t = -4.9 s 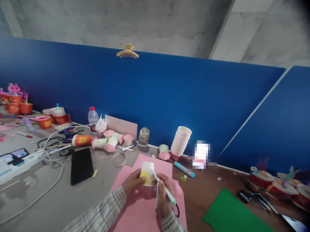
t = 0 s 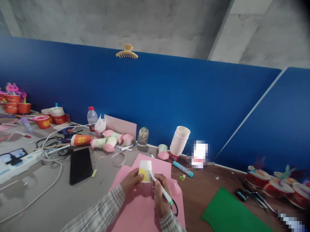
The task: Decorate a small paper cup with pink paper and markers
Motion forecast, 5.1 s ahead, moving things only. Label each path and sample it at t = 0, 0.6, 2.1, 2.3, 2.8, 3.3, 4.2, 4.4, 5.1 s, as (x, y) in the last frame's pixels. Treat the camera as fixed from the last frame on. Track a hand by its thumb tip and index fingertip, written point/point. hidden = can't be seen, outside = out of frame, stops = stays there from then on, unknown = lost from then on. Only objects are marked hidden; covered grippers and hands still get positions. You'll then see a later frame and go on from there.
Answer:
small white paper cup with yellow drawing: (145, 172) (145, 171) (140, 165) (141, 166) (142, 171) (142, 171) (146, 169) stops
white marker with green end: (162, 188) (161, 188) (155, 191) (155, 183) (153, 182) (160, 184) (151, 202) (150, 205) (149, 204)
white marker with yellow end: hidden hidden hidden hidden hidden (158, 177) (147, 188) (146, 187) (145, 185)
yellow marker cap: hidden hidden (161, 176) (160, 175) (159, 172) (158, 169) (145, 179) (144, 180) (143, 178)
left hand: (144, 175)/(147, 172) (145, 175)/(147, 172) (142, 171)/(140, 164) (144, 172)/(140, 164) (144, 179)/(140, 166) (142, 179)/(138, 166) (143, 179)/(145, 181) (146, 184)/(147, 185) (144, 181)/(144, 183)
right hand: (158, 180)/(154, 178) (157, 180)/(154, 178) (150, 182)/(150, 173) (150, 180)/(154, 168) (154, 186)/(152, 172) (157, 178)/(157, 170) (144, 188)/(143, 185) (144, 189)/(143, 187) (143, 187)/(141, 188)

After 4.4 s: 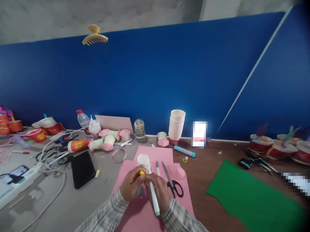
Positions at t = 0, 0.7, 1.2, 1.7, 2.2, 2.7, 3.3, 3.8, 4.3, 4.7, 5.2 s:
white marker with green end: (154, 194) (152, 193) (152, 185) (149, 184) (152, 187) (162, 179) (156, 187) (151, 202) (147, 203) (156, 192) (156, 195)
white marker with yellow end: (147, 179) (145, 176) (145, 174) (144, 173) (145, 175) (157, 170) (151, 175) (142, 194) (137, 199) (148, 181) (149, 185)
yellow marker cap: (142, 173) (141, 171) (140, 170) (139, 167) (138, 171) (106, 150) (140, 173) (136, 166) (139, 168) (139, 171) (133, 174)
left hand: (145, 176)/(147, 176) (143, 173)/(144, 175) (142, 172)/(143, 172) (141, 168)/(141, 168) (138, 170)/(139, 170) (110, 151)/(118, 156) (144, 176)/(145, 172) (137, 167)/(138, 159) (137, 165)/(141, 162) (139, 171)/(141, 170) (138, 177)/(136, 180)
right hand: (146, 181)/(143, 178) (144, 179)/(142, 180) (143, 175)/(143, 181) (143, 174)/(145, 179) (145, 174)/(146, 178) (151, 171)/(155, 173) (150, 177)/(147, 171) (141, 192)/(141, 190) (137, 198)/(138, 197) (147, 181)/(145, 177) (147, 184)/(146, 183)

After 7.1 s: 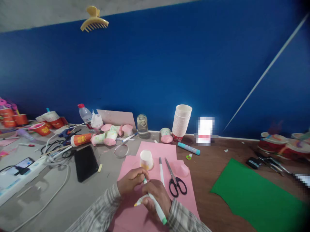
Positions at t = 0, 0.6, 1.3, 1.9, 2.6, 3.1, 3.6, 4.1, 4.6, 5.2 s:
small white paper cup with yellow drawing: (147, 160) (147, 160) (147, 159) (143, 158) (138, 156) (142, 160) (144, 163) stops
white marker with green end: (155, 202) (160, 205) (165, 167) (164, 175) (159, 176) (170, 191) (168, 189) stops
white marker with yellow end: (142, 200) (145, 204) (164, 156) (160, 155) (156, 164) (162, 176) stops
green marker cap: (144, 179) (159, 165) (172, 153) (167, 154) (160, 154) (159, 160) stops
left hand: (145, 176)/(148, 180) (149, 178)/(150, 185) (143, 163)/(141, 154) unknown
right hand: (144, 201)/(142, 198) (148, 189)/(147, 200) (162, 163)/(162, 152) (160, 165)/(156, 159) (149, 182)/(153, 157) (161, 176)/(154, 171) (158, 173)/(155, 168) stops

